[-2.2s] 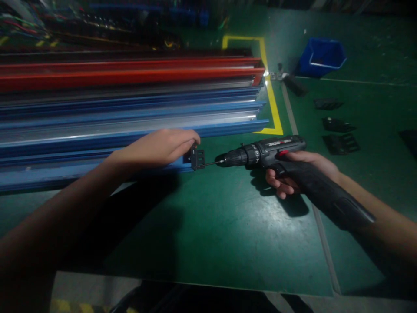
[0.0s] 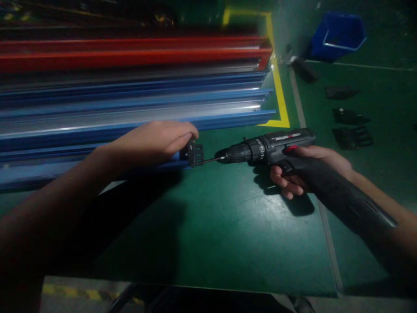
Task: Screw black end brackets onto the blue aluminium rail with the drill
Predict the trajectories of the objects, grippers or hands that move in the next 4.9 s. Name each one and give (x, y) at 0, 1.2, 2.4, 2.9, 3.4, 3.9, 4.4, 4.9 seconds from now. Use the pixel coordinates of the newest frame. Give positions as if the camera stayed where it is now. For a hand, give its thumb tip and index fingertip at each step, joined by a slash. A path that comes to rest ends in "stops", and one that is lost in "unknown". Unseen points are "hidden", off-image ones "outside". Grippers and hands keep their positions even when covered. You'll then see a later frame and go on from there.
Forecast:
black cordless drill: (287, 152) (293, 152) (296, 154) (292, 152) stops
blue aluminium rail: (81, 169) outside (18, 184) (24, 181) (27, 181) (28, 180) (28, 179) (34, 179)
right hand: (295, 148)/(278, 172) (296, 158)/(279, 174) (300, 164)/(276, 174) (299, 161)/(275, 173) (299, 158)/(276, 174) (298, 157)/(276, 172) (299, 155)/(277, 173) (298, 153)/(274, 169)

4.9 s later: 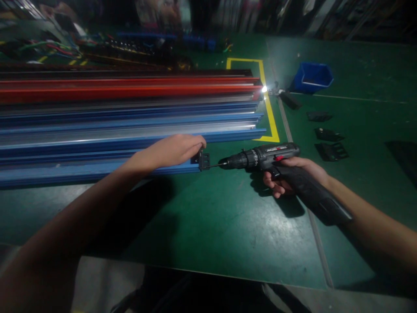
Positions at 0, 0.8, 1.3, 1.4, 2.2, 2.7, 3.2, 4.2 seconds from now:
blue aluminium rail: (98, 171) (108, 170) (104, 169) stops

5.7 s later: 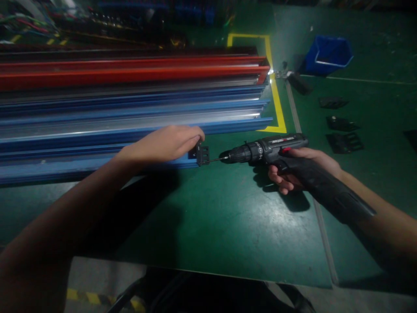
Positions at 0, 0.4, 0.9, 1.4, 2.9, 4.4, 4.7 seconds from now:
blue aluminium rail: (93, 167) (94, 166) (85, 168) (81, 170) stops
right hand: (289, 151)/(269, 163) (288, 151)/(274, 167) (289, 152)/(274, 169) (290, 155)/(274, 168) (292, 160)/(273, 172) (296, 166)/(273, 174) (297, 174)/(277, 178)

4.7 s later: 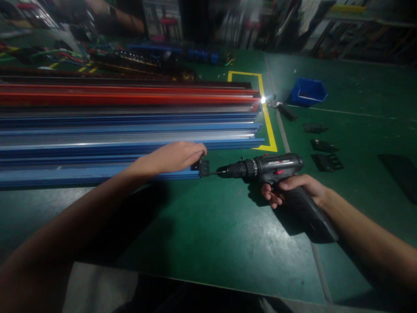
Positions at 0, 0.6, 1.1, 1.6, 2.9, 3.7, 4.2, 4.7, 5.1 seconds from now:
black cordless drill: (278, 172) (280, 174) (281, 174) (280, 174) (354, 171) (340, 176) (347, 184) (349, 181) (335, 190)
blue aluminium rail: (98, 176) (99, 176) (97, 176) (95, 177) (61, 182) (70, 186) stops
left hand: (201, 155)/(203, 159) (201, 155)/(203, 159) (201, 155)/(203, 159) (201, 155)/(202, 159) (200, 154)/(206, 155) (241, 161)/(248, 168) (242, 156)/(246, 162) (243, 159)/(244, 166) (225, 154)/(232, 154)
right hand: (284, 187)/(268, 190) (281, 188)/(271, 192) (281, 189)/(272, 193) (281, 188)/(268, 192) (351, 196)/(315, 184) (338, 192)/(317, 177) (343, 201)/(320, 185) (344, 199)/(322, 183) (328, 209)/(304, 199)

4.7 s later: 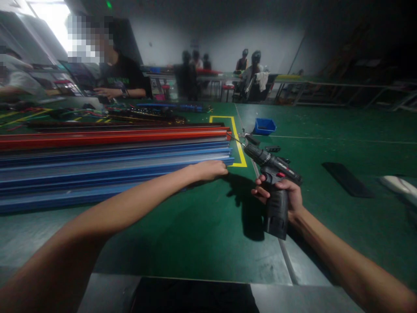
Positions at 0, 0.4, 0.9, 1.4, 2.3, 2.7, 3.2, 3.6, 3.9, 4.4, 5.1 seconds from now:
black cordless drill: (276, 173) (269, 180) (255, 198) (254, 196) (253, 196) (257, 190) (258, 182) (258, 186) (256, 186) (256, 187) (254, 189)
blue aluminium rail: (93, 195) (93, 195) (93, 195) (93, 195) (93, 195) (93, 195) (90, 194) (90, 197) (88, 204) (97, 202) (99, 202)
black end bracket: (190, 182) (190, 182) (190, 182) (190, 182) (190, 182) (190, 182) (189, 182) (190, 186) (190, 198) stops
small screw: hidden hidden hidden (185, 183) (188, 182) (191, 172) (192, 169) (193, 168) (192, 173) (194, 179) hidden
left hand: (221, 173)/(223, 179) (201, 165)/(206, 166) unknown
right hand: (277, 185)/(264, 178) (269, 194)/(254, 189) (261, 217)/(242, 215) (261, 215)/(241, 212) (259, 216)/(239, 213) (262, 207)/(243, 204) (259, 196)/(245, 193) (258, 200)/(243, 198) (257, 200)/(244, 199) (258, 200)/(246, 201) (257, 204)/(244, 205)

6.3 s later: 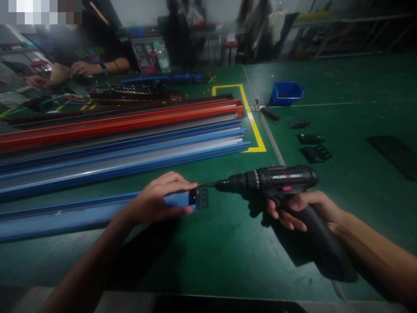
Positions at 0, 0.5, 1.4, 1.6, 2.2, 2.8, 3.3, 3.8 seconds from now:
blue aluminium rail: (98, 215) (98, 215) (102, 215) (96, 216) (68, 223) (78, 220) (83, 218) (86, 217)

